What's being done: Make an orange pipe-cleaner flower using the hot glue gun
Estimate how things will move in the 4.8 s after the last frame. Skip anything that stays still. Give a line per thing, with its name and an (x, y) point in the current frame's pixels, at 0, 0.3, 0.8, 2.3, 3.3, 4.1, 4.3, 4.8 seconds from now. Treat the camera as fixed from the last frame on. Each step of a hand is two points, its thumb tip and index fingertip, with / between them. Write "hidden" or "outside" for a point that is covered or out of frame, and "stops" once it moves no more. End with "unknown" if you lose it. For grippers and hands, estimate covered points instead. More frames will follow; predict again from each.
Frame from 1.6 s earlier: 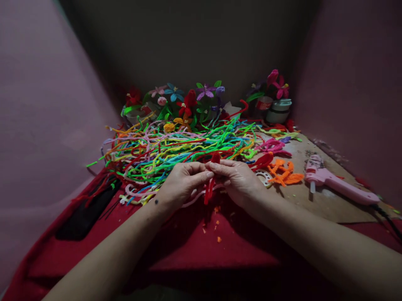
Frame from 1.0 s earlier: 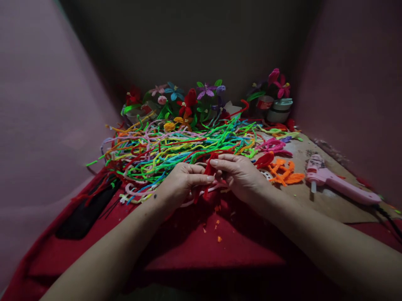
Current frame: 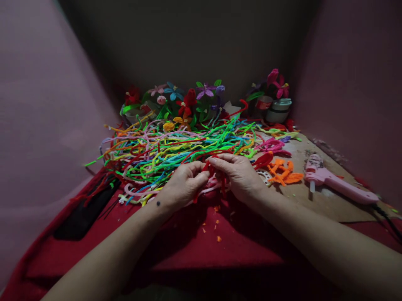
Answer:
red pipe-cleaner petal: (211, 162) (214, 160) (211, 159) (212, 164) (203, 155) (211, 154) (210, 156) (212, 158)
left hand: (215, 173)/(211, 179) (208, 170)/(202, 179) (208, 167)/(204, 169) (218, 177)/(207, 172) (199, 158)/(199, 164) (205, 165)/(205, 169) (210, 169)/(208, 171) (209, 170)/(207, 166)
right hand: (211, 160)/(209, 164) (217, 155)/(216, 158) (214, 158)/(215, 163) (214, 160)/(216, 168) (208, 174)/(206, 176) (214, 160)/(216, 160) (213, 166)/(213, 164) (210, 168)/(207, 168)

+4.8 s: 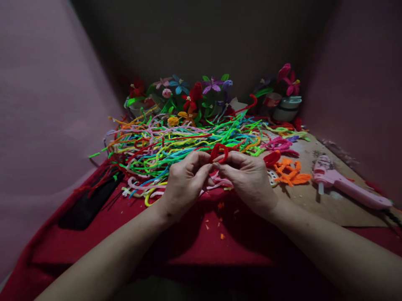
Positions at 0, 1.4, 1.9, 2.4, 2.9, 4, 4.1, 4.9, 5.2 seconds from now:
red pipe-cleaner petal: (219, 154) (219, 163) (222, 166) (219, 169) (213, 158) (206, 169) (208, 169) (211, 168) (210, 166)
left hand: (215, 166)/(213, 163) (212, 166)/(217, 165) (226, 178)/(220, 188) (218, 177)/(214, 186) (211, 164)/(210, 163) (209, 156)/(212, 163) (209, 159)/(211, 161) (210, 168)/(211, 175) (211, 165)/(208, 174)
right hand: (217, 164)/(214, 165) (220, 155)/(220, 160) (223, 153)/(227, 159) (220, 155)/(223, 165) (213, 165)/(216, 176) (207, 180)/(214, 190) (208, 180)/(216, 189) (206, 177)/(214, 188) (206, 175)/(214, 188)

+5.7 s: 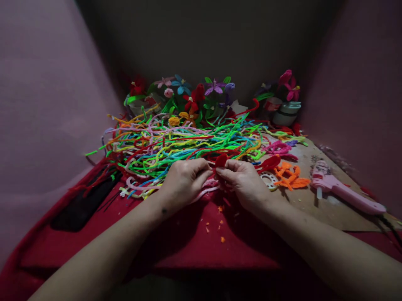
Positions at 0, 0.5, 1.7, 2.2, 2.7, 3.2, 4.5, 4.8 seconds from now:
red pipe-cleaner petal: (220, 162) (223, 158) (221, 165) (217, 167) (214, 177) (212, 175) (221, 165) (222, 160)
left hand: (211, 175)/(209, 181) (219, 167)/(214, 174) (214, 179)/(219, 181) (214, 163)/(215, 162) (217, 176)/(217, 177) (218, 169)/(217, 173) (214, 175)/(212, 180) (215, 172)/(213, 176)
right hand: (214, 170)/(219, 175) (219, 162)/(226, 169) (218, 170)/(226, 178) (213, 175)/(219, 182) (211, 189)/(216, 190) (212, 184)/(218, 188) (220, 172)/(222, 178) (219, 167)/(233, 175)

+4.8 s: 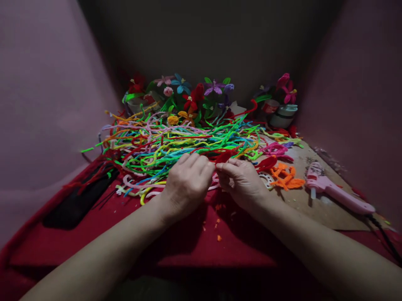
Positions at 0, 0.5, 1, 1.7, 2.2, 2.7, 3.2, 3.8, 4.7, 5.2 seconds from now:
red pipe-cleaner petal: (220, 159) (220, 160) (228, 154) (271, 162) (252, 168) stops
red pipe cleaner: hidden hidden hidden hidden hidden (186, 138) (237, 92) (227, 154) (206, 152) (203, 155)
left hand: (214, 171)/(211, 175) (216, 174)/(218, 189) (211, 173)/(210, 180) (267, 154)/(258, 163) (189, 127)/(189, 127) (167, 140)/(172, 141) (188, 119)/(191, 120) (214, 175)/(220, 166) (207, 166)/(209, 166) (210, 169)/(211, 167)
right hand: (217, 166)/(231, 174) (216, 166)/(218, 169) (221, 159)/(222, 162) unknown

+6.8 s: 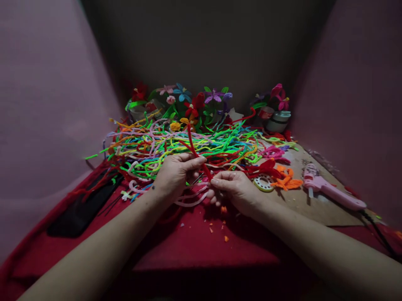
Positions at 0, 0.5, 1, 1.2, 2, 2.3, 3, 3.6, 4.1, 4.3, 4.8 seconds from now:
red pipe cleaner: (200, 161) (203, 161) (203, 161) (203, 162) (214, 163) (218, 170) (213, 177) (217, 170) (214, 169) (211, 168) (208, 166)
left hand: (207, 160)/(203, 165) (211, 165)/(209, 171) (214, 167)/(207, 177) (213, 171)/(204, 183) (211, 173)/(213, 172) (208, 177)/(208, 180) (213, 177)/(208, 181) (217, 179)/(209, 188) (214, 174)/(209, 180) (211, 172)/(206, 179) (209, 169)/(206, 175)
right hand: (211, 180)/(213, 187) (212, 180)/(209, 183) (213, 178)/(213, 182) (213, 179)/(213, 182) (214, 178)/(213, 182) (214, 180)/(214, 186) (219, 183)/(216, 190) (219, 189)/(217, 196) (215, 179)/(213, 187) (212, 180)/(211, 190) (211, 181)/(213, 189)

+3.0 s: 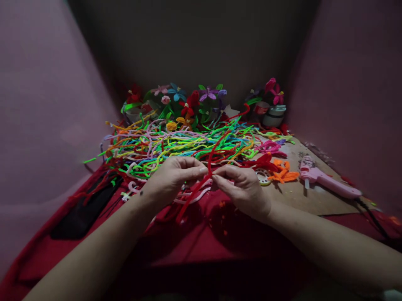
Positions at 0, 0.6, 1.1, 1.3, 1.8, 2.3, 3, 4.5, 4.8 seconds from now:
red pipe cleaner: (209, 173) (213, 166) (210, 166) (207, 165) (204, 163) (203, 163) (202, 162) (209, 181) (208, 183)
left hand: (209, 173)/(204, 177) (213, 175)/(206, 185) (210, 171)/(206, 177) (207, 169)/(203, 175) (205, 166)/(202, 172) (204, 167)/(201, 175) (202, 163)/(203, 170) (208, 176)/(208, 180) (208, 174)/(206, 179)
right hand: (215, 179)/(212, 186) (215, 184)/(214, 192) (211, 175)/(209, 183) (208, 176)/(208, 186) (208, 177)/(210, 185) (207, 177)/(209, 188) (210, 175)/(212, 185) (213, 174)/(209, 177) (210, 179)/(213, 185)

